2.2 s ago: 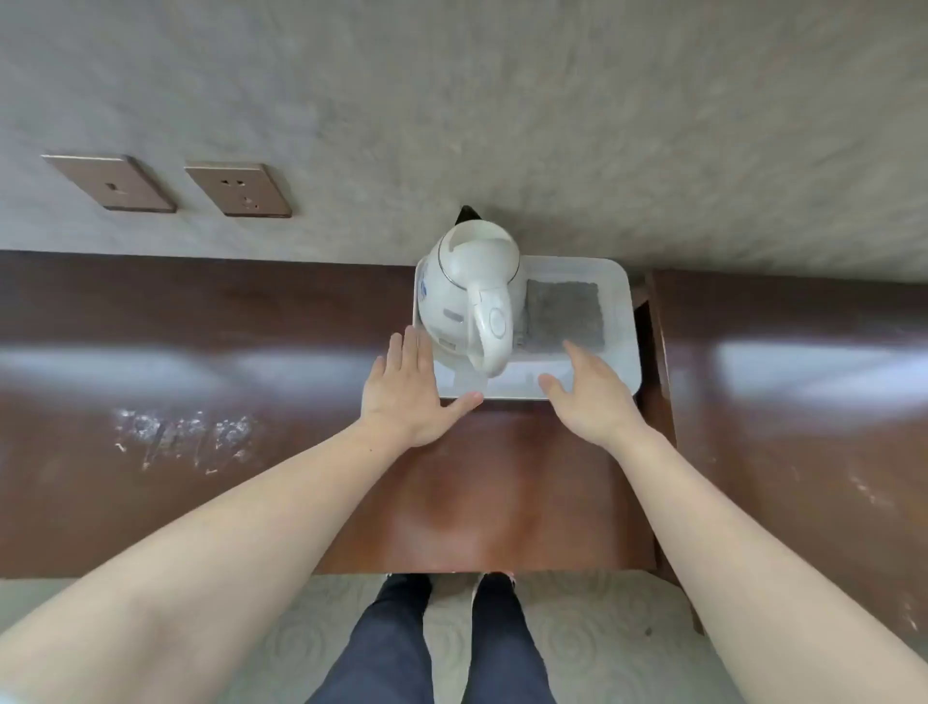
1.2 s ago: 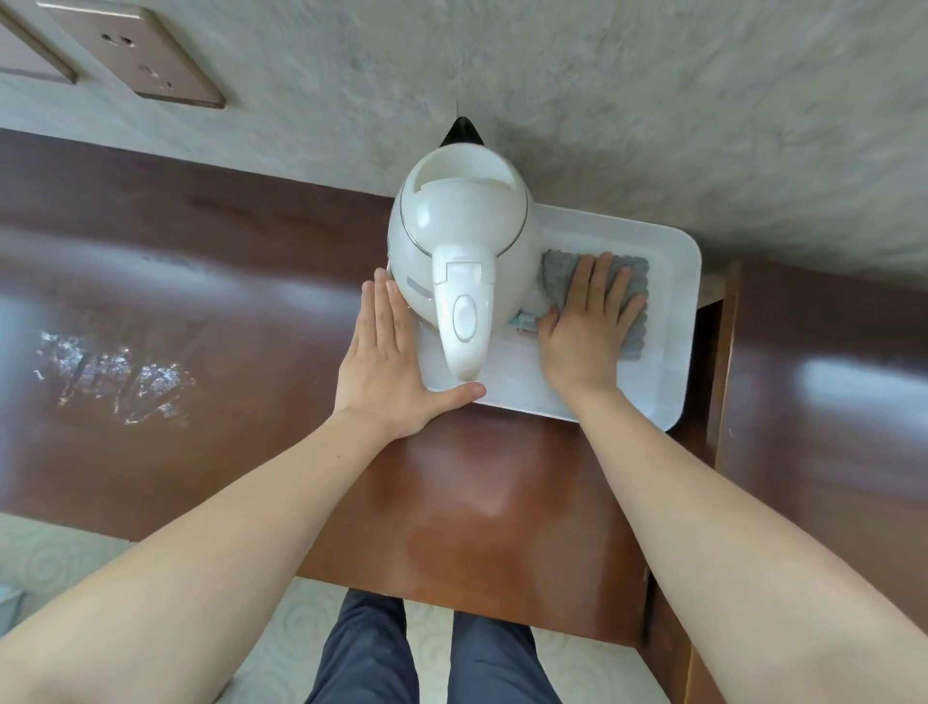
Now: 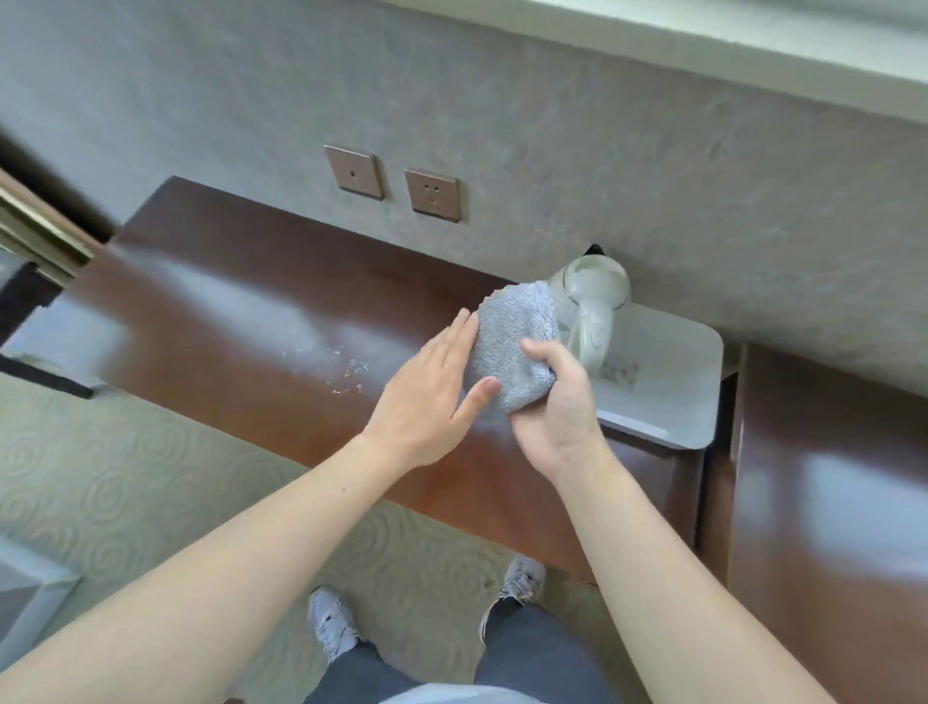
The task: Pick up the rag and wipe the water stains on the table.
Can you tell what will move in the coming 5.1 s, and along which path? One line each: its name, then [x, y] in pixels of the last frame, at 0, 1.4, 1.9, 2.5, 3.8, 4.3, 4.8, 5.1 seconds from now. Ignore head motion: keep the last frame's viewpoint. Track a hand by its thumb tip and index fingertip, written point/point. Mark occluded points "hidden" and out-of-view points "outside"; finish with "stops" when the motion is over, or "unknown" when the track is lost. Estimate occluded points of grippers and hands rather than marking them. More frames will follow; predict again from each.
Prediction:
gray cleaning rag: [515, 344] [402, 311] [390, 374] [332, 421] [338, 369] [277, 393] [339, 349] [367, 309]
left hand: [494, 377]/[471, 312] [257, 356]/[255, 323] [262, 359]/[259, 327] [260, 356]/[261, 326] stops
right hand: [524, 344]/[499, 315] [421, 300]/[413, 292] [386, 375]/[416, 369] [329, 433]/[358, 408] [343, 381]/[348, 347] [292, 408]/[281, 373] [335, 355]/[355, 327] [355, 310]/[387, 291]

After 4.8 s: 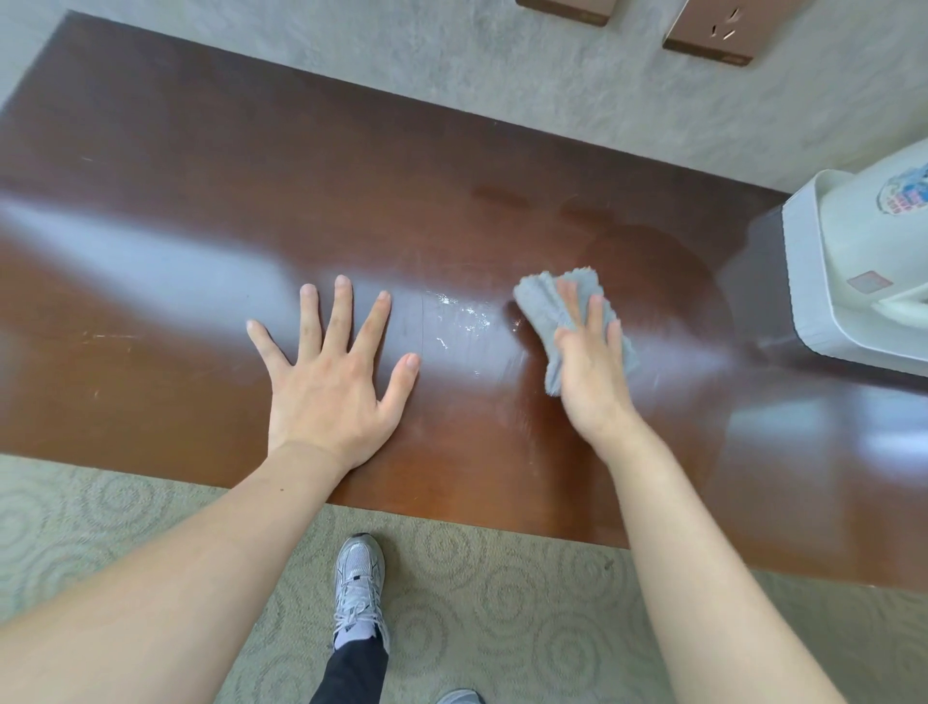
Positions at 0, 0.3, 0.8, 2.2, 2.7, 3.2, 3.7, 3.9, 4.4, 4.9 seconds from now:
gray cleaning rag: [568, 322] [582, 245] [518, 295] [555, 188] [494, 258] [490, 353] [541, 215] [492, 221] [472, 335] [557, 377]
left hand: [409, 352]/[379, 295] [408, 351]/[378, 295] [410, 350]/[380, 294] [408, 352]/[379, 304] [408, 350]/[379, 294] [408, 349]/[381, 296] [408, 349]/[380, 294] [415, 352]/[379, 292] [383, 351]/[378, 290] [391, 351]/[378, 291]
right hand: [565, 333]/[563, 279] [576, 248]/[588, 211] [519, 313]/[496, 255] [544, 179]/[532, 148] [488, 269]/[453, 233] [506, 359]/[477, 377] [525, 213]/[514, 209] [473, 223]/[446, 194] [464, 354]/[412, 322] [590, 354]/[561, 380]

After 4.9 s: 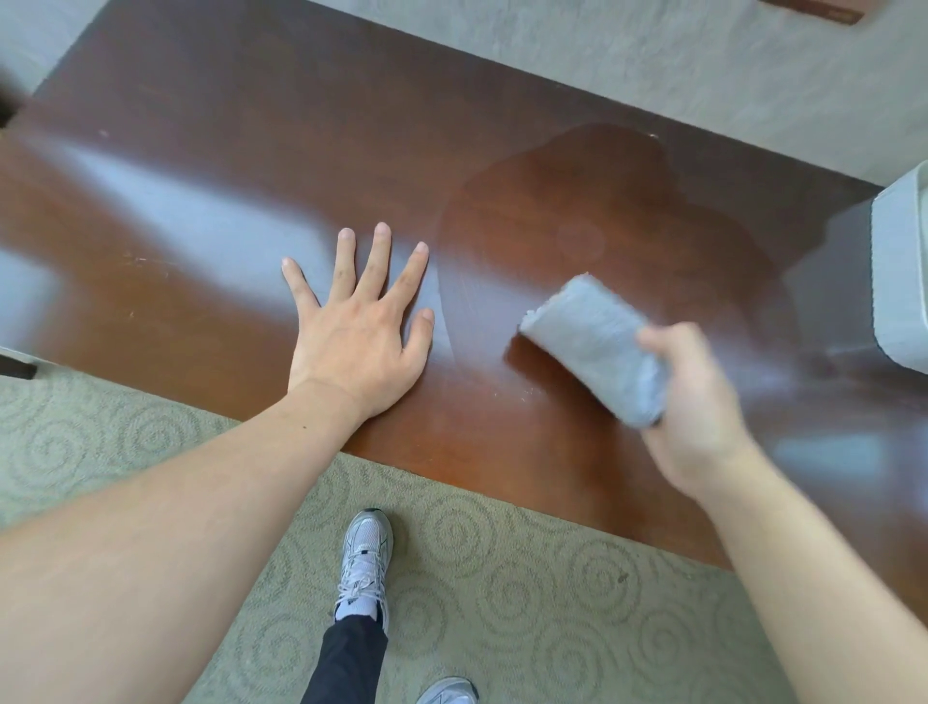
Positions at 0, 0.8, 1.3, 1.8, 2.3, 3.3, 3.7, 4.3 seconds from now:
gray cleaning rag: [599, 345] [632, 304] [532, 388] [527, 176] [506, 362] [782, 276] [614, 411] [604, 204]
left hand: [423, 306]/[417, 245] [429, 301]/[414, 244] [423, 300]/[406, 240] [424, 304]/[406, 242] [406, 301]/[395, 242] stops
right hand: [639, 325]/[603, 348] [607, 313]/[602, 255] [471, 401]/[507, 334] [480, 181]/[497, 134] [457, 399]/[464, 328] [749, 271]/[813, 256] [555, 433]/[619, 375] [552, 206]/[589, 164]

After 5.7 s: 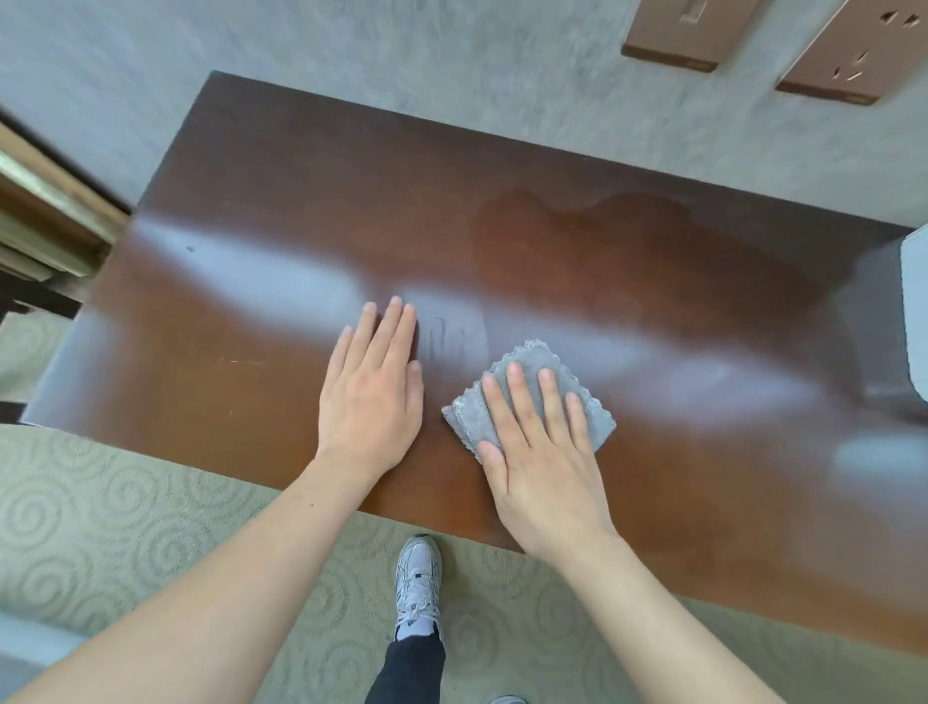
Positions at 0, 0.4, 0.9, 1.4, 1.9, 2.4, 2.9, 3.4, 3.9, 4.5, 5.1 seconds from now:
gray cleaning rag: [528, 406] [519, 213] [505, 435] [593, 269] [537, 413] [809, 328] [517, 418] [500, 239] [526, 356] [593, 459] [612, 386]
left hand: [412, 361]/[401, 309] [421, 348]/[388, 291] stops
right hand: [491, 440]/[497, 378] [484, 229]/[503, 184] [474, 477]/[483, 410] [565, 287]/[600, 242] [481, 445]/[524, 386] [778, 320]/[821, 293] [476, 453]/[493, 395] [469, 262]/[480, 217] [490, 388]/[506, 333] [545, 474]/[581, 426] [571, 409]/[604, 361]

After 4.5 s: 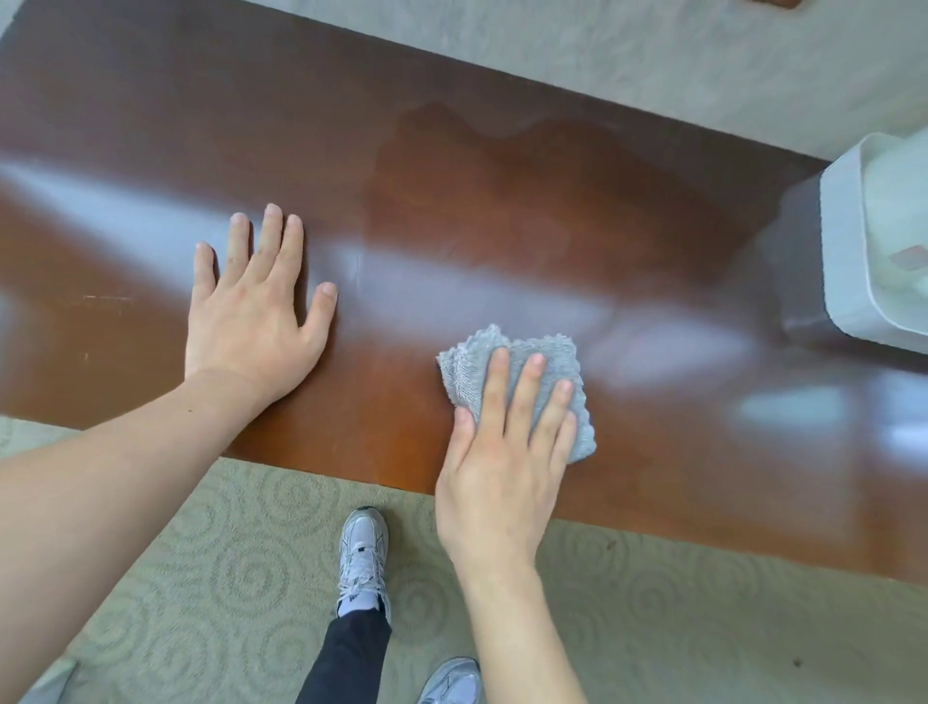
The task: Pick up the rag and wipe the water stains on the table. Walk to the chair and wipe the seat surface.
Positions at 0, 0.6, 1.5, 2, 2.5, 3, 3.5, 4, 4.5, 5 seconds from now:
gray cleaning rag: [518, 395] [538, 317] [408, 325] [327, 177] hidden hidden hidden hidden hidden outside
left hand: [323, 281]/[284, 221] [325, 282]/[288, 219] [325, 288]/[292, 229] [251, 119]/[313, 180] unknown
right hand: [467, 413]/[506, 362] [495, 344]/[530, 292] [375, 364]/[377, 315] [334, 34]/[276, 96] unknown

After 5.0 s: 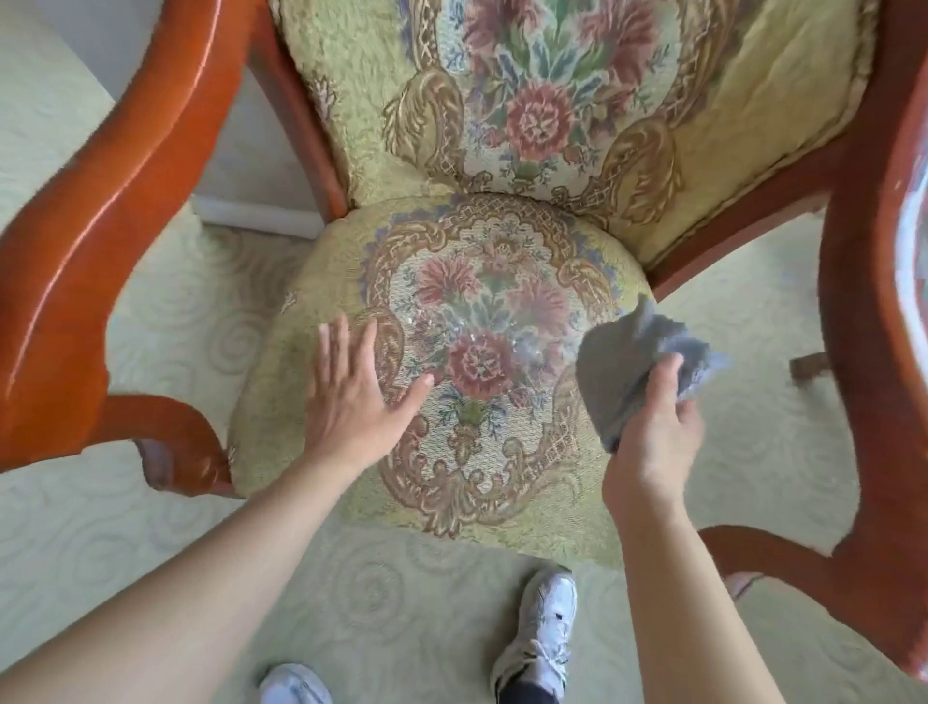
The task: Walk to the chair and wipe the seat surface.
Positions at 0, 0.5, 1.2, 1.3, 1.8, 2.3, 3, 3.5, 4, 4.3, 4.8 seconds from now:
gray cleaning rag: [642, 370] [590, 338] [501, 338] [491, 356] [532, 285] [445, 285] [515, 335] [489, 254] [333, 280] [304, 315] [474, 210]
left hand: [431, 373]/[367, 314] [430, 371]/[369, 318] [431, 371]/[366, 319] [431, 371]/[365, 320] [431, 369]/[365, 319] [432, 377]/[363, 322] [439, 380]/[357, 326] [438, 380]/[358, 326] [429, 393]/[363, 340] [430, 386]/[359, 334] [433, 379]/[357, 330]
right hand: [671, 352]/[639, 359] [563, 343]/[589, 332] [479, 370]/[479, 333] [501, 375]/[486, 355] [505, 276]/[510, 274] [416, 313]/[424, 273] [530, 304]/[494, 327] [448, 257]/[476, 250] [307, 302]/[323, 274] [292, 297]/[309, 309] [455, 209]/[464, 229]

